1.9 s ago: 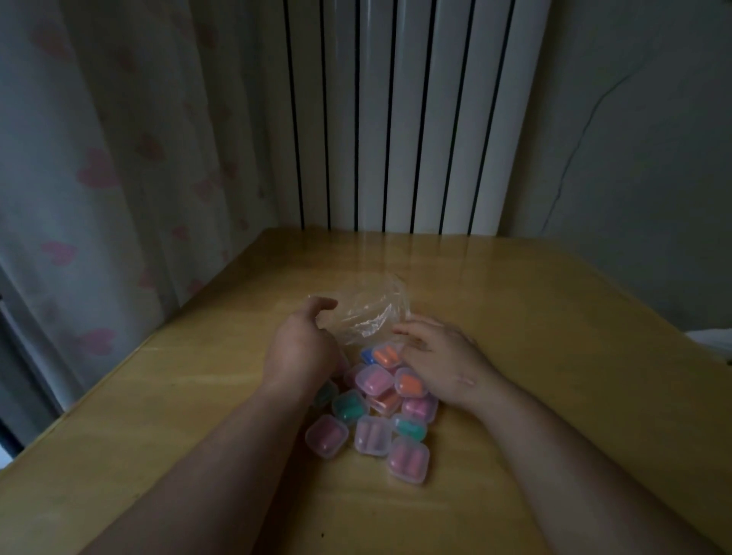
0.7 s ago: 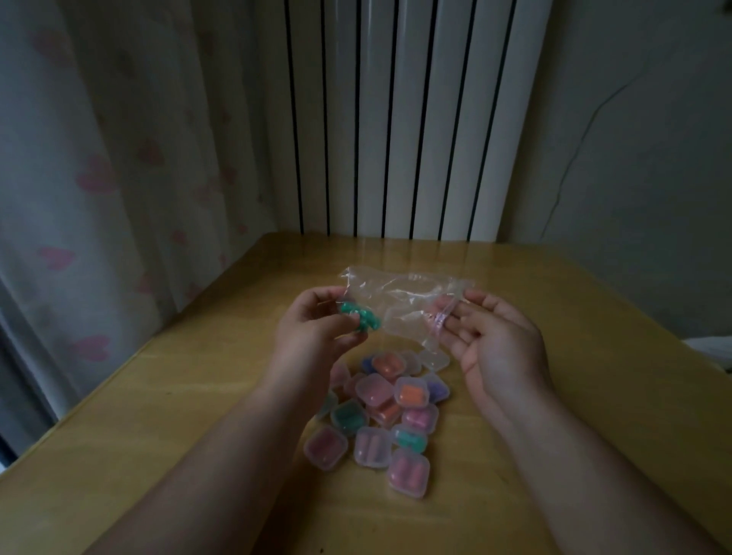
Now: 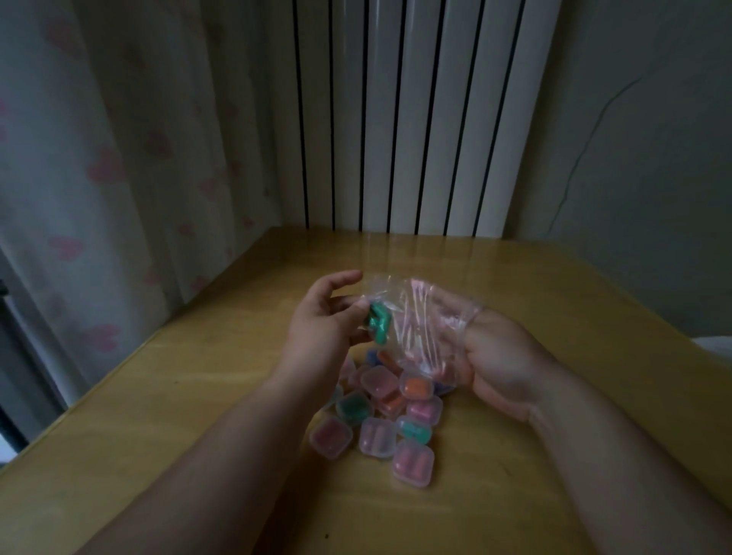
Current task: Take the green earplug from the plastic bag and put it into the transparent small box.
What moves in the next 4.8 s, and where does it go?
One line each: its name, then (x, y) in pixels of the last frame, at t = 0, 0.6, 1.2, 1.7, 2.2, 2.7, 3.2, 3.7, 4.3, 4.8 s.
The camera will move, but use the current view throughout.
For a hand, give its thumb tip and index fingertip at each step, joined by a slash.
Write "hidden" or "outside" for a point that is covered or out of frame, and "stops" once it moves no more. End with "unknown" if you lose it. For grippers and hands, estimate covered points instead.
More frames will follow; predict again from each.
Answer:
clear plastic bag: (416, 323) (423, 334) (422, 335) (428, 324) (405, 312) (351, 313) (305, 305) stops
green earplug: (380, 326) (393, 339) (415, 333) (402, 322) (414, 314) (443, 317) (418, 323) (405, 316) (430, 322) (444, 319)
green earplug: (379, 320) (391, 334) (401, 335) hidden hidden hidden hidden (419, 331) (429, 334) (443, 332)
small transparent box: (415, 356) (415, 356) (415, 356) (415, 356) (415, 356) (415, 356) (415, 356) (415, 356) (415, 356) (408, 342)
pair of green earplugs: (377, 312) (387, 331) (392, 337) (394, 333) (373, 323) (348, 328) (325, 332) (302, 336) stops
left hand: (367, 304)/(363, 273) (383, 318)/(382, 291) (389, 316)/(388, 288) (390, 311)/(392, 291) (363, 301)/(354, 291) (304, 312)/(314, 305) (392, 315)/(398, 296) (395, 315)/(397, 310) (402, 324)/(410, 320) (415, 357)/(429, 355)
right hand: (428, 317)/(405, 290) (414, 351)/(386, 314) (407, 349)/(400, 335) (415, 333)/(408, 324) (424, 313)/(414, 308) (452, 311)/(430, 299) (425, 322)/(426, 316) (426, 328)/(417, 314) (436, 326)/(432, 317) (448, 325)/(442, 315)

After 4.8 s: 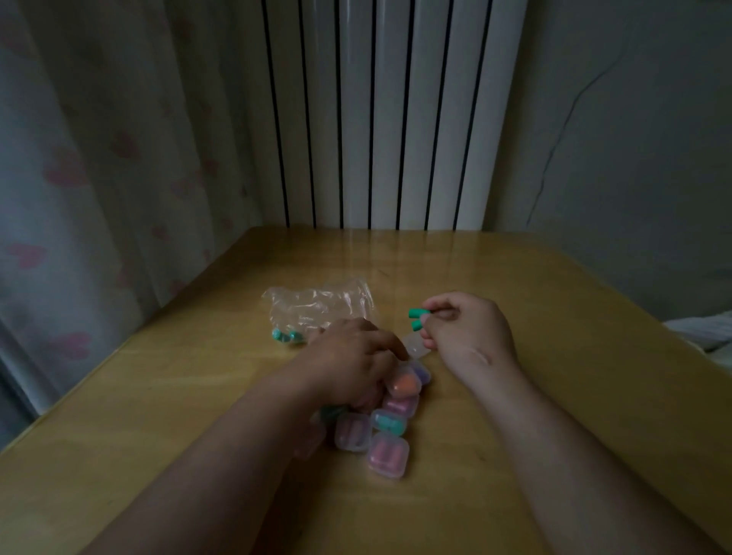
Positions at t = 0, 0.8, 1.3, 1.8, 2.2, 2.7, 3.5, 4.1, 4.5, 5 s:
green earplug: (419, 312) (408, 312) (382, 338) (388, 326) (387, 327) (383, 332) (382, 336) (389, 329) (384, 313) (377, 311)
green earplug: (417, 325) (405, 324) (384, 346) (391, 334) (387, 334) (384, 339) (383, 344) (390, 338) (382, 326) (377, 324)
small transparent box: (382, 337) (366, 314) (365, 321) (372, 308) (367, 319) (367, 322) (368, 314) (366, 325) (361, 323) (359, 320)
small box with orange earplugs: (404, 382) (426, 409) stops
left hand: (391, 351)/(406, 348) (361, 322)/(352, 302) (371, 328)/(372, 312) (373, 325)/(372, 285) (376, 340)/(380, 301) (378, 340)/(373, 310) (377, 327)/(363, 307) (367, 334)/(375, 303) (375, 335)/(377, 302) (375, 336)/(373, 299)
right hand: (422, 318)/(416, 309) (409, 315)/(407, 309) (390, 329)/(376, 334) (385, 293)/(377, 319) (387, 311)/(377, 319) (382, 328)/(381, 323) (377, 316)/(373, 326) (392, 322)/(386, 318) (387, 315)/(386, 302) (383, 313)/(382, 303)

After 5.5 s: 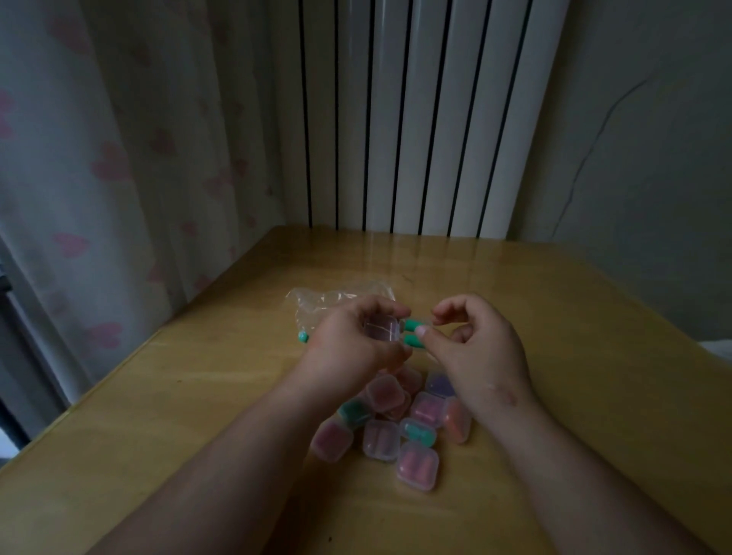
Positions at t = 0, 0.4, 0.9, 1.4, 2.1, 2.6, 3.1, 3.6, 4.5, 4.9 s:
clear plastic bag: (320, 302) (320, 302) (320, 302) (320, 302) (358, 311) (358, 310) (413, 286) (426, 305) (430, 313) (424, 315)
green earplug: (413, 325) (416, 328) (422, 320) (418, 321) (421, 380) stops
green earplug: (413, 340) (417, 341) (424, 334) (418, 333) (417, 388) stops
small transparent box: (397, 331) (401, 332) (412, 321) (418, 325) (418, 382) stops
pair of green earplugs: (303, 336) (303, 336) (303, 336) (303, 336) hidden hidden (366, 314) (379, 321) (398, 316) (400, 315)
left hand: (410, 352)/(411, 311) (409, 350)/(410, 311) (386, 311)/(402, 303) (402, 319)/(400, 295) (339, 318)/(326, 283) (332, 323)/(321, 331) (377, 319)/(370, 307) (381, 326)/(385, 308) (392, 327)/(393, 307) (387, 322)/(384, 315)
right hand: (415, 328)/(430, 318) (423, 316)/(428, 315) (428, 313)/(433, 312) (420, 315)/(420, 316) (409, 369)/(426, 371) (423, 337)/(427, 341) (491, 293)/(473, 277) (433, 338)/(423, 319) (419, 334)/(415, 322) (411, 341)/(406, 323)

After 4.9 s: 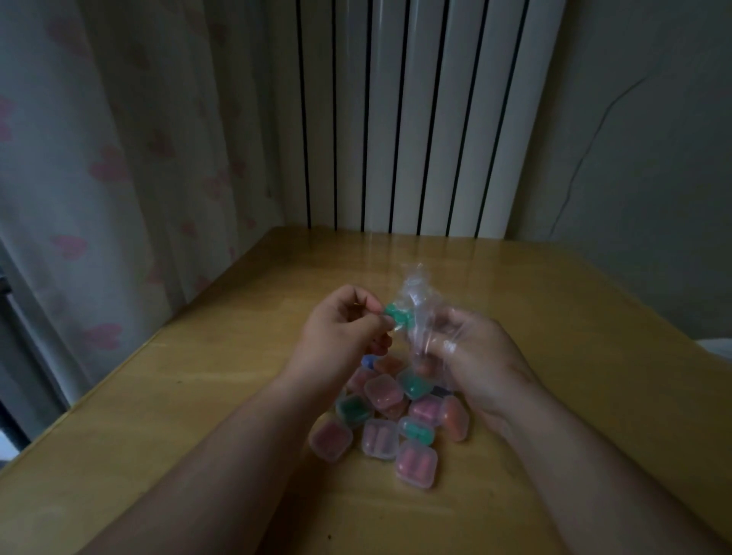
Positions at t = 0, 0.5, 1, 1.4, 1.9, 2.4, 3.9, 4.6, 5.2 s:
clear plastic bag: (421, 315) (428, 313) (416, 314) (418, 318) (416, 322) (416, 318) (394, 308) (354, 301) (300, 311)
pair of green earplugs: (398, 315) (400, 310) (403, 316) (404, 320) (402, 320) (401, 320) (434, 309) (474, 342) (463, 335)
small transparent box: (443, 353) (443, 353) (443, 353) (443, 353) (443, 353) (443, 353) (443, 353) (443, 353) (437, 331)
left hand: (385, 322)/(382, 315) (380, 314)/(382, 314) (399, 321)/(391, 324) (402, 329)/(396, 328) (394, 320)/(394, 320) (387, 311)/(391, 322) (347, 308)/(364, 298) (339, 314)/(346, 293) (372, 311)/(382, 294)
right hand: (409, 341)/(405, 323) (423, 320)/(420, 308) (415, 329)/(401, 320) (412, 326)/(401, 320) (411, 334)/(406, 321) (414, 326)/(407, 326) (439, 312)/(431, 311) (467, 330)/(460, 332) (420, 332)/(435, 324)

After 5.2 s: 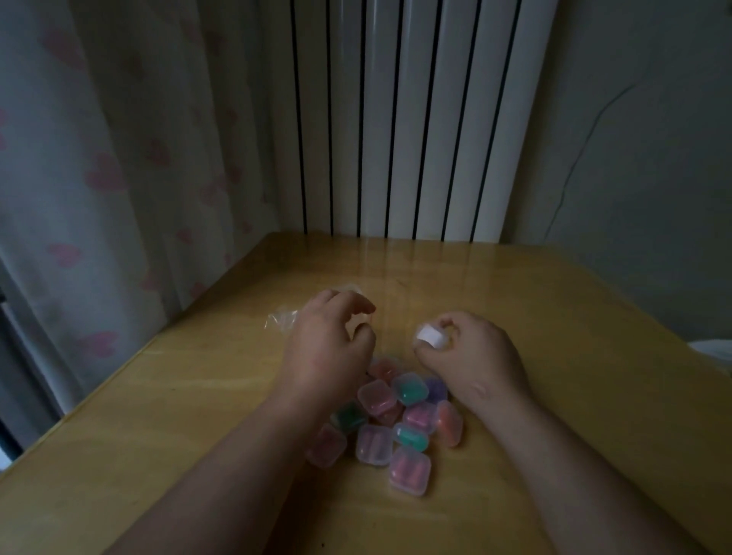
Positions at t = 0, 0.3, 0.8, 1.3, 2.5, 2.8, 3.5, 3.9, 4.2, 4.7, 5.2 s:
pair of green earplugs: (455, 341) (448, 337) (447, 354) hidden hidden hidden hidden (439, 365) (438, 362) (437, 359) (433, 324)
small transparent box: (431, 336) (411, 336) (398, 316) (399, 318) (396, 325) (383, 324) (394, 324) (397, 324) (393, 322) (395, 335) (388, 327)
left hand: (366, 316)/(376, 299) (396, 320)/(406, 313) (384, 321)/(394, 300) (398, 336)/(391, 305) (401, 334)/(394, 312) (392, 339)/(383, 312) (399, 330)/(386, 313) (407, 332)/(392, 302) (369, 297)/(377, 279) (406, 347)/(403, 321) (395, 344)/(395, 308)
right hand: (414, 337)/(430, 329) (395, 341)/(408, 328) (425, 305)/(403, 327) (418, 305)/(403, 319) (405, 322)/(395, 338) (415, 321)/(398, 331) (404, 321)/(395, 339) (403, 321)/(405, 351) (409, 327)/(414, 359) (419, 330)/(407, 348) (421, 319)/(421, 309)

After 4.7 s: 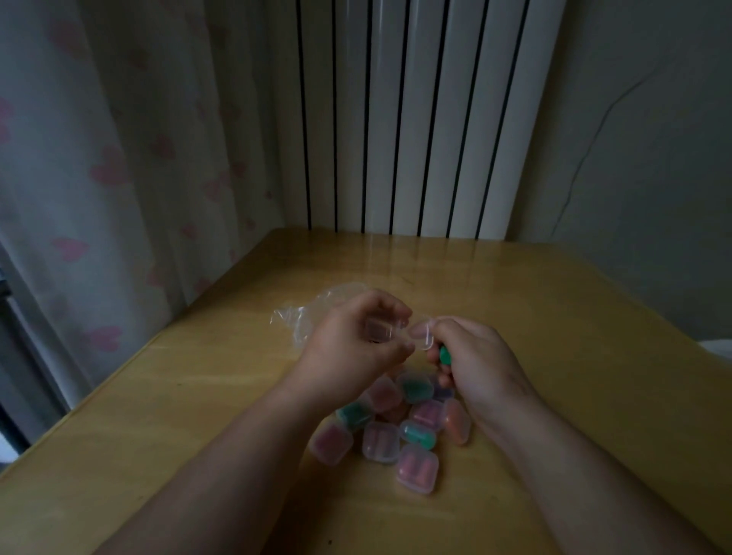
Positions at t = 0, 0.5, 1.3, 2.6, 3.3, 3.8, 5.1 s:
pair of green earplugs: (445, 356) (441, 321) (423, 332) (407, 335) (417, 326) (417, 325) (429, 342)
small transparent box: (403, 332) (395, 324) (380, 322) (387, 327) (416, 325) (416, 321) (430, 342)
left hand: (413, 344)/(411, 317) (402, 341)/(402, 304) (399, 331)/(395, 313) (397, 331)/(400, 320) (386, 330)/(402, 322) (398, 324)/(398, 310) (366, 316)/(381, 309)
right hand: (426, 327)/(414, 345) (428, 316)/(429, 306) (396, 334)/(400, 317) (417, 325)/(412, 320) (418, 317)/(429, 314) (436, 304)/(424, 313) (428, 337)/(443, 335)

